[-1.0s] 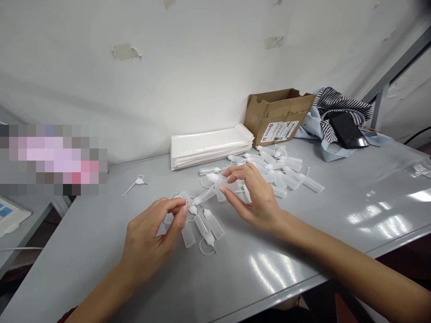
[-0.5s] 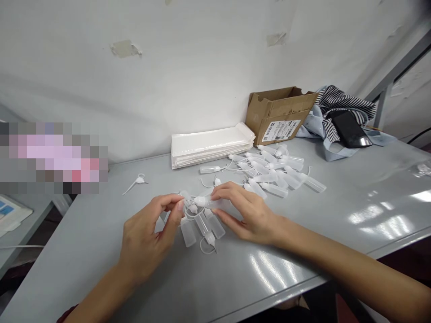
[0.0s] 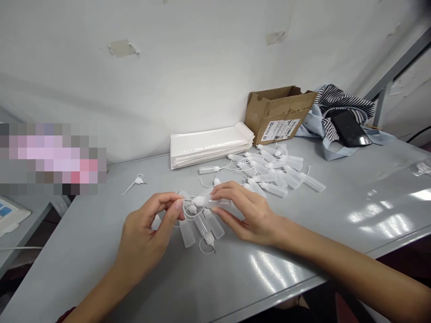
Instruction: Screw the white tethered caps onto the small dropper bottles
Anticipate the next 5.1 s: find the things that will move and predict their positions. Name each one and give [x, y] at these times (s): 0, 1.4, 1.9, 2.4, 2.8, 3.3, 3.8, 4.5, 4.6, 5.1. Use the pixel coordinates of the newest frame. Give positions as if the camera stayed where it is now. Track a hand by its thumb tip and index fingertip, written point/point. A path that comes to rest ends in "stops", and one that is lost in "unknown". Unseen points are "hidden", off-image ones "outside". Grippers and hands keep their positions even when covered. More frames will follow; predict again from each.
translucent dropper bottle with white tethered cap: [208, 202] [208, 201] [208, 201] [208, 203] [208, 205] [210, 208] [209, 208] [211, 214] stops
left hand: [181, 201]/[182, 204] [180, 201]/[182, 204] [180, 201]/[181, 204] [184, 204]/[184, 209] [186, 206]/[188, 210] [186, 209]/[188, 211] [183, 206]/[186, 213] [188, 209]/[188, 226] [188, 209]/[188, 228] [181, 203]/[189, 227]
right hand: [219, 210]/[211, 203] [219, 210]/[212, 203] [218, 212]/[213, 204] [218, 213]/[215, 209] [216, 214]/[213, 212] [213, 216]/[208, 207] [212, 216]/[203, 204] [213, 221]/[205, 212] stops

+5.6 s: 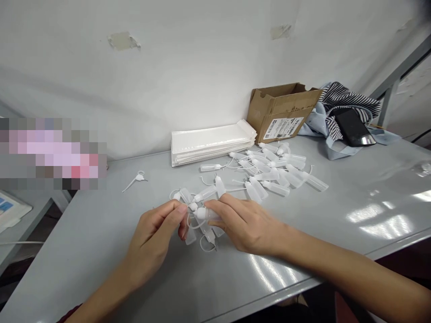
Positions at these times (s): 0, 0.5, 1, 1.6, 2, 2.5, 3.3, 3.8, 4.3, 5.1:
translucent dropper bottle with white tethered cap: [211, 214] [213, 215] [214, 213] [215, 214] [215, 216] [202, 204] stops
translucent dropper bottle with white tethered cap: [221, 188] [221, 188] [221, 188] [221, 188] [221, 188] [221, 188] [225, 183] [227, 191] [223, 206] [225, 203]
left hand: [187, 203]/[184, 233] [188, 208]/[192, 229] [182, 205]/[192, 222] [190, 208]/[190, 226] [192, 209]/[187, 231] [181, 200]/[174, 218] [181, 198]/[169, 216] [187, 201]/[185, 187] [189, 204]/[193, 193] [196, 216]/[204, 216]
right hand: [213, 220]/[207, 211] [213, 224]/[209, 212] [214, 222]/[209, 208] [215, 222]/[210, 211] [215, 223]/[210, 213] [217, 196]/[214, 186] [231, 188]/[227, 189] [222, 193]/[220, 186] [215, 208]/[214, 204] [216, 199]/[217, 203]

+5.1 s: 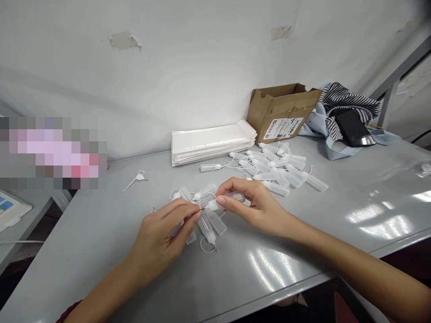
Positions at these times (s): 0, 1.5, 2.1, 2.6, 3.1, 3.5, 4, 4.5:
left hand: [196, 215]/[204, 216] [197, 217]/[204, 216] [197, 219]/[207, 219] [194, 214]/[200, 209] [194, 215]/[199, 217] [194, 217]/[201, 221] [193, 218]/[203, 219] [196, 211]/[201, 205]

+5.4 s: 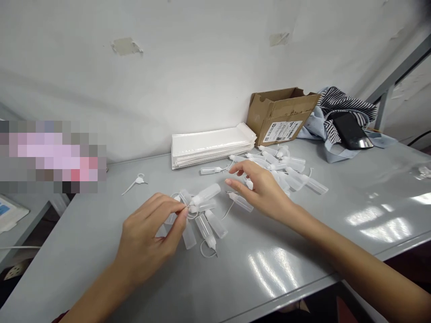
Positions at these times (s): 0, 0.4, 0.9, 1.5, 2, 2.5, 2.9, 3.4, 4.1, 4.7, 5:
translucent dropper bottle with white tethered cap: [241, 201] [239, 197] [233, 182] [224, 200] [225, 217] [226, 217] [227, 215] [227, 214] [219, 216] [223, 210] [221, 214]
left hand: [186, 211]/[187, 217] [188, 217]/[191, 213] [197, 220]/[203, 208] [190, 208]/[193, 211] [191, 212]/[198, 210] [192, 214]/[200, 211] [194, 215]/[201, 212] [193, 218]/[202, 218] [196, 220]/[204, 224] [195, 215]/[198, 214] [195, 217]/[198, 221]
right hand: [228, 181]/[229, 176] [234, 203]/[234, 197] [226, 187]/[233, 184] [218, 206]/[224, 202] [216, 225]/[217, 218] [215, 227]/[216, 220] [218, 222]/[219, 221] [215, 217]/[213, 219] [215, 224]/[212, 216] [216, 220]/[214, 209] [216, 222]/[213, 213]

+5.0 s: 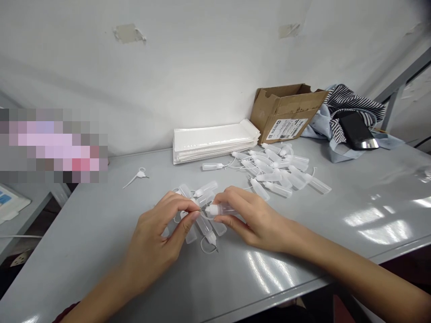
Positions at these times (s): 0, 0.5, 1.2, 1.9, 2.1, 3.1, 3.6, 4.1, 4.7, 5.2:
translucent dropper bottle with white tethered cap: [222, 210] [217, 213] [222, 211] [224, 198] [224, 198] [224, 198] hidden hidden hidden hidden
translucent dropper bottle with white tethered cap: [212, 167] [212, 167] [212, 167] [212, 167] [215, 165] [213, 182] [219, 195] [227, 194] [221, 193] [219, 200]
left hand: [196, 212]/[199, 217] [199, 215]/[202, 225] [197, 212]/[202, 215] [193, 205]/[194, 208] [186, 200]/[187, 201] [191, 208]/[196, 208] [199, 217]/[200, 217] [195, 212]/[196, 216] [195, 207]/[196, 212] [194, 209]/[197, 211]
right hand: [217, 218]/[214, 209] [227, 211]/[215, 220] [216, 220]/[211, 208] [226, 176]/[209, 172] [231, 176]/[212, 175] [225, 190]/[211, 179] [221, 195]/[217, 193] [223, 196]/[220, 191] [222, 198]/[218, 192] [222, 204]/[214, 202]

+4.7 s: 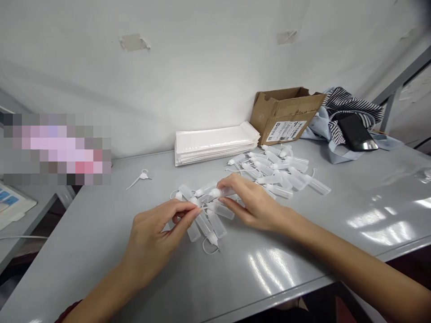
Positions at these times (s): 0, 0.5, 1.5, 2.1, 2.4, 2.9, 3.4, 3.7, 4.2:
translucent dropper bottle with white tethered cap: [223, 192] [220, 200] [221, 201] [217, 207] stops
left hand: [197, 208]/[198, 213] [197, 209]/[200, 211] [198, 207]/[199, 211] [196, 215]/[203, 219] [199, 213]/[201, 207] [194, 210]/[201, 212] [195, 218]/[205, 219] [197, 218]/[209, 217] [197, 218]/[205, 214]
right hand: [223, 199]/[219, 193] [223, 205]/[215, 202] [223, 205]/[215, 208] [231, 209]/[217, 219] [223, 207]/[217, 214] [224, 205]/[218, 212] [229, 210]/[220, 221] [228, 210]/[220, 221] [227, 206]/[220, 218]

